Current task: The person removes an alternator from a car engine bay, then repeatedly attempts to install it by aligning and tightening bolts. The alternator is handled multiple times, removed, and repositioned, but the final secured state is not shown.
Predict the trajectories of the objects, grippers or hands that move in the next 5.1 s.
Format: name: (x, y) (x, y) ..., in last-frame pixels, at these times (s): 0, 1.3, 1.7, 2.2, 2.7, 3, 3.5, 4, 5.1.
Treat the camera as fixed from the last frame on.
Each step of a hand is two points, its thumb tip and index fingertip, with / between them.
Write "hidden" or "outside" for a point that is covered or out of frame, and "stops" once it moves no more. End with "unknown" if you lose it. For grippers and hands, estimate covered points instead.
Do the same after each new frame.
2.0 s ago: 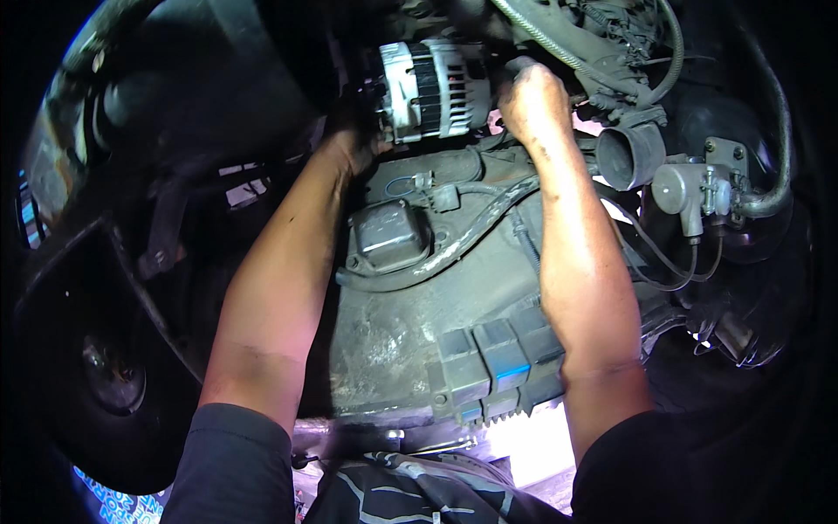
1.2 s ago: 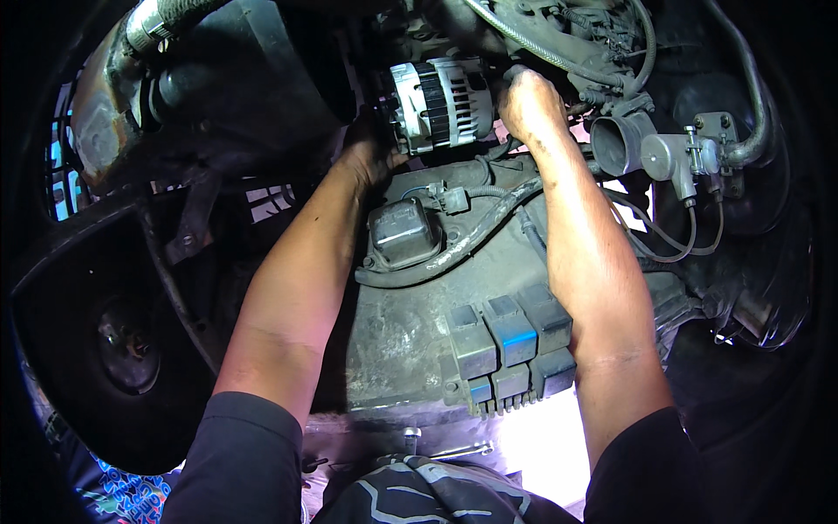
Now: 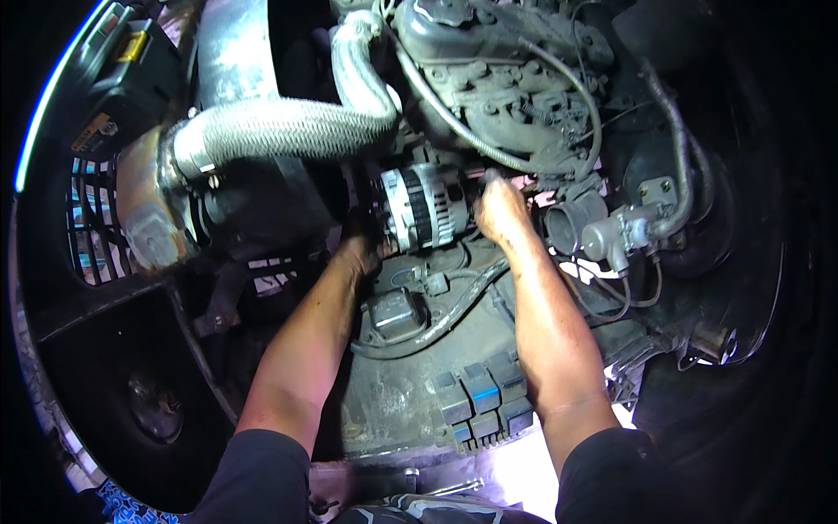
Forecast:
silver alternator: (423, 206) (423, 199) (423, 199) (423, 201) (424, 198) (426, 193) (425, 181) (420, 169) (420, 175)
left hand: (362, 200)/(394, 204) (360, 190)/(389, 200) (358, 192)/(386, 201) (361, 190)/(383, 196) (361, 189)/(385, 191) (368, 226)/(377, 231) (395, 415)/(386, 394) (388, 406)/(379, 392) (387, 408)/(376, 392)
right hand: (480, 199)/(489, 179) (472, 187)/(484, 181) (467, 186)/(492, 173) (467, 187)/(490, 181) (472, 186)/(492, 180) (471, 176)/(484, 170) (467, 164)/(482, 158) (461, 155)/(483, 144) (469, 164)/(482, 153)

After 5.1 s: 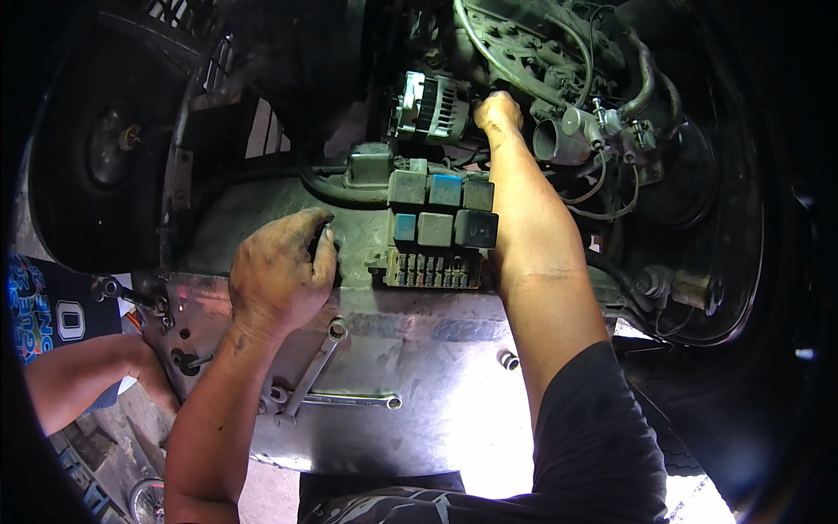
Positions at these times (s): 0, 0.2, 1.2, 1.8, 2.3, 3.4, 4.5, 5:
silver alternator: (433, 106) (434, 102) (433, 104) (432, 105) (430, 105) (432, 106) (435, 115) (431, 133)
right hand: (479, 109)/(492, 107) (477, 107)/(491, 106) (478, 105)/(492, 105) (471, 101)/(493, 104) (472, 102)/(490, 103) (472, 103)/(491, 106) (478, 110)/(491, 115) (476, 136)/(492, 141)

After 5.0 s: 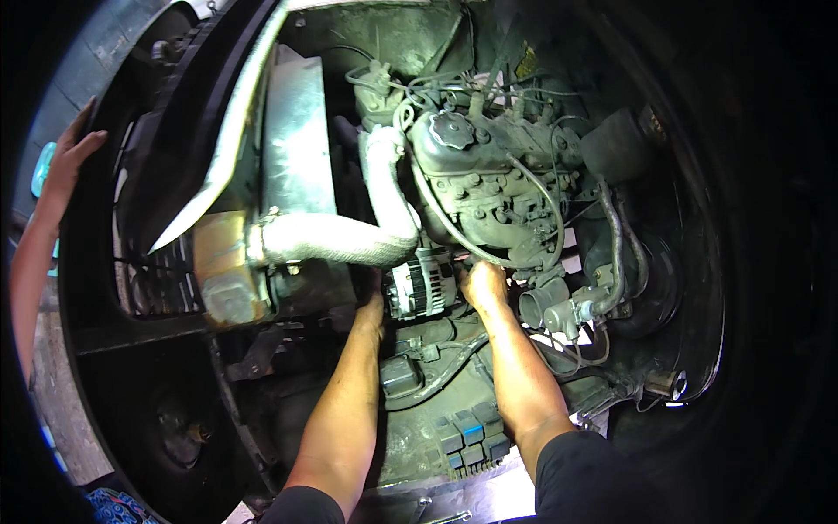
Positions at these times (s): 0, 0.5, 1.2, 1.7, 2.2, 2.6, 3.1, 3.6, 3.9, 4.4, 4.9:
silver alternator: (422, 286) (428, 294) (428, 308) (430, 384) outside outside outside outside outside outside outside
left hand: (371, 264)/(378, 270) (385, 278)/(383, 301) (377, 298)/(374, 300) (333, 383)/(354, 353) outside outside outside outside outside outside outside
right hand: (461, 274)/(476, 270) (466, 273)/(482, 276) (479, 282)/(487, 279) (528, 363)/(542, 345) outside outside outside outside outside outside outside

